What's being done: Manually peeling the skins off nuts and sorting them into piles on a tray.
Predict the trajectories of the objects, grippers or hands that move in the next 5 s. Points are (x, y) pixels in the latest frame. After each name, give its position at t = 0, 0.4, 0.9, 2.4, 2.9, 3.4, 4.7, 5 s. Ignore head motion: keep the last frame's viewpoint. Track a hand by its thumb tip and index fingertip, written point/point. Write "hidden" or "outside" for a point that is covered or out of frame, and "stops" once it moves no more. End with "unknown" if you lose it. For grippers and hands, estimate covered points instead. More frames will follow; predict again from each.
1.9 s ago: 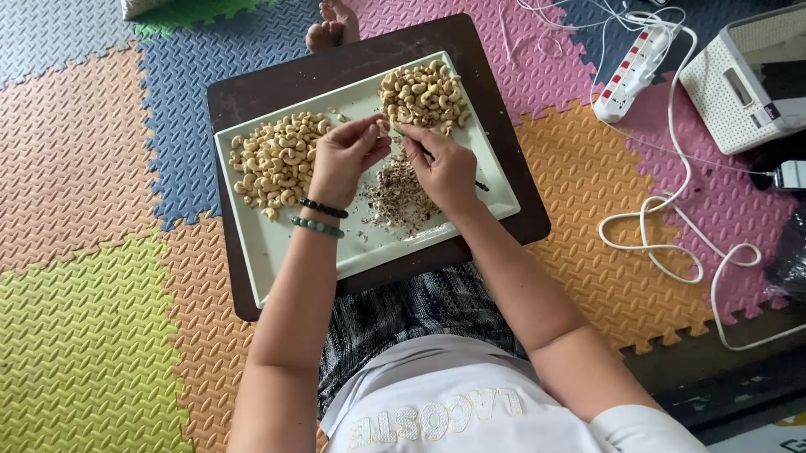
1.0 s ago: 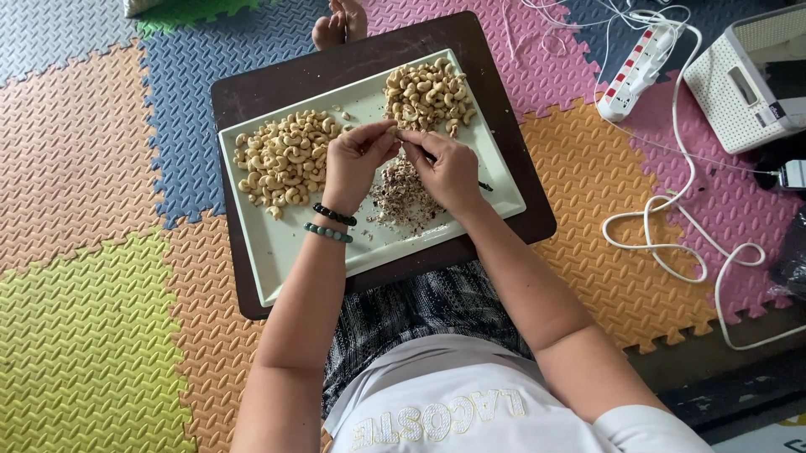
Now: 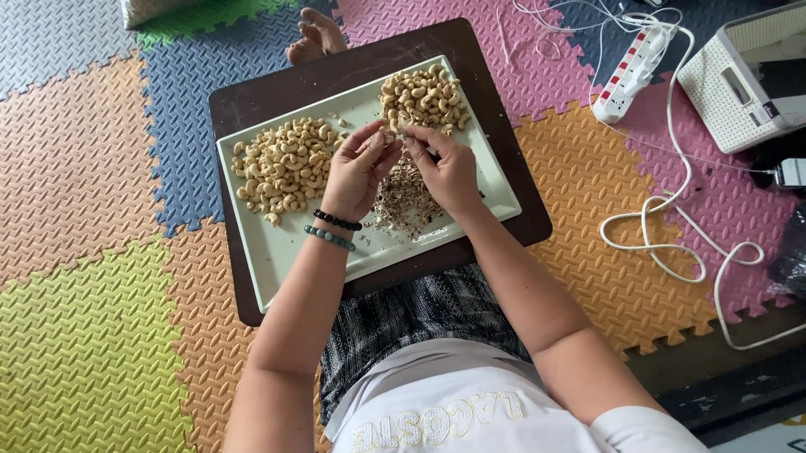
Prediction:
left hand: (378, 135)/(380, 123) (391, 141)/(386, 123) (395, 147)/(392, 133) (388, 137)/(383, 119) (394, 145)/(389, 123) (392, 144)/(389, 125) (391, 141)/(392, 127) (392, 143)/(395, 131)

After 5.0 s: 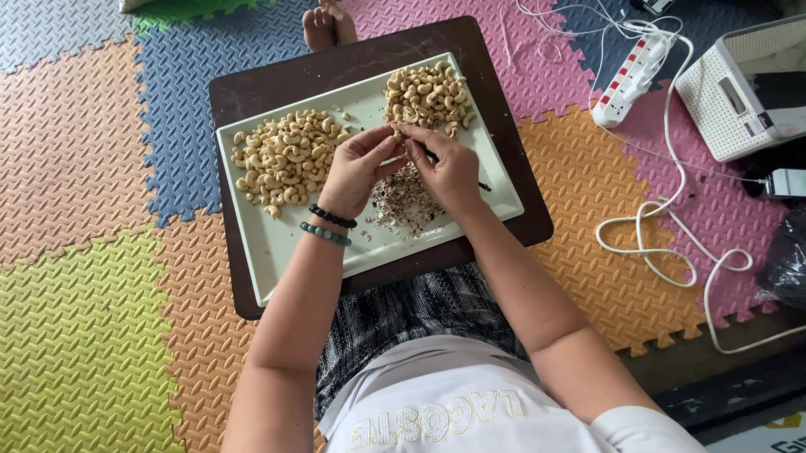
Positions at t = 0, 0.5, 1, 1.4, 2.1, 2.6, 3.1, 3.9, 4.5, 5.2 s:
small black-handled knife: (436, 157) (437, 156) (443, 161) (449, 158) (453, 156) (446, 156) stops
cashew nut: hidden hidden hidden hidden hidden (399, 120) (398, 133) (396, 134) stops
left hand: (391, 139)/(393, 127) (397, 140)/(393, 127) (399, 142)/(398, 134) (364, 129)/(363, 125) (389, 108)/(388, 104) (395, 122)/(394, 112) (394, 144)/(389, 122) (401, 146)/(392, 126) (399, 149)/(392, 135) (398, 147)/(391, 133)
right hand: (407, 140)/(403, 130) (411, 139)/(407, 128) (409, 146)/(404, 132) (427, 134)/(418, 124) (430, 130)/(428, 119) (422, 134)/(420, 119) (409, 144)/(402, 133) stops

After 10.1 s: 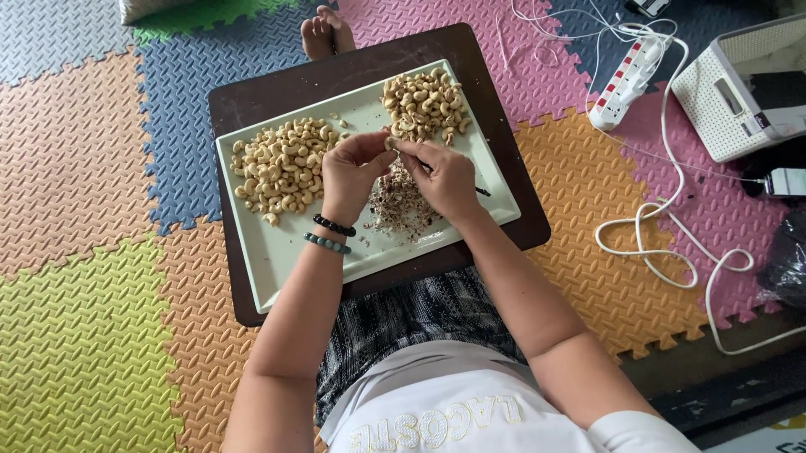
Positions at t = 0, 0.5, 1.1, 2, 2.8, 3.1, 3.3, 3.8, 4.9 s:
left hand: (395, 153)/(384, 136) (391, 146)/(385, 131) (390, 144)/(388, 135) (385, 143)/(391, 145) (382, 139)/(391, 138) (384, 139)/(392, 140) (383, 138)/(391, 140) (390, 142)/(385, 129) (391, 141)/(388, 142)
right hand: (405, 153)/(395, 146) (401, 147)/(396, 132) (405, 147)/(398, 132) (405, 149)/(400, 137) (403, 146)/(398, 136) (406, 150)/(401, 138) (409, 145)/(400, 131) (403, 148)/(402, 134) (409, 149)/(399, 140)

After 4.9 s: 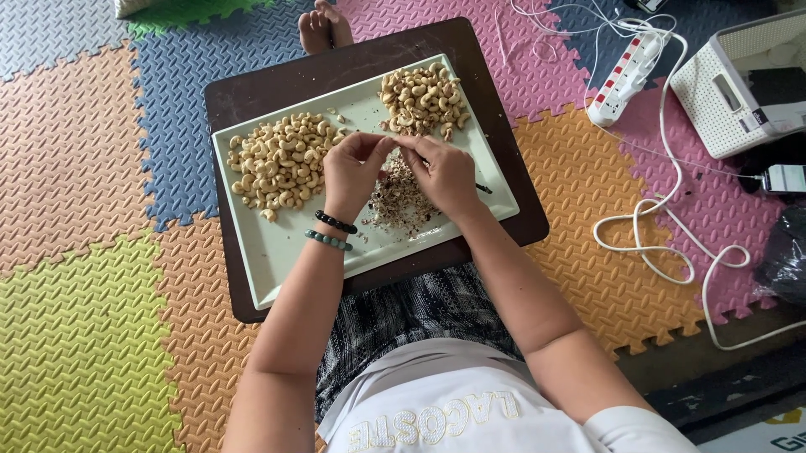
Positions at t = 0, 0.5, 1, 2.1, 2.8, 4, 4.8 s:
small black-handled knife: (435, 165) (461, 147) (448, 154) (441, 160) (435, 162) stops
cashew nut: hidden (437, 104) (412, 118) (401, 133) stops
left hand: (390, 139)/(387, 141) (362, 127)/(366, 123) (386, 125)/(383, 116) (396, 143)/(393, 126) (391, 143)/(389, 123) (388, 135)/(389, 134) (393, 143)/(390, 124)
right hand: (407, 148)/(397, 138) (440, 119)/(437, 105) (425, 132)/(419, 118) (412, 143)/(408, 135) (405, 148)/(399, 140) (411, 142)/(402, 138) (408, 145)/(404, 123)

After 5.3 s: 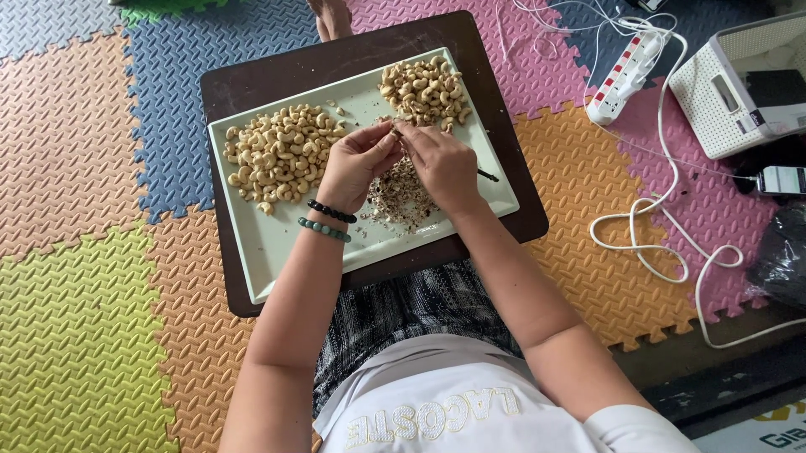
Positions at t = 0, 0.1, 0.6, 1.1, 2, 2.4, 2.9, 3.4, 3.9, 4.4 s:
left hand: (390, 137)/(388, 124) (390, 137)/(388, 122) (390, 140)/(388, 126) (388, 135)/(387, 119) (387, 132)/(386, 122) (390, 134)/(387, 125) (377, 123)/(383, 119) (388, 130)/(389, 121) (399, 140)/(391, 116) (393, 134)/(391, 124)

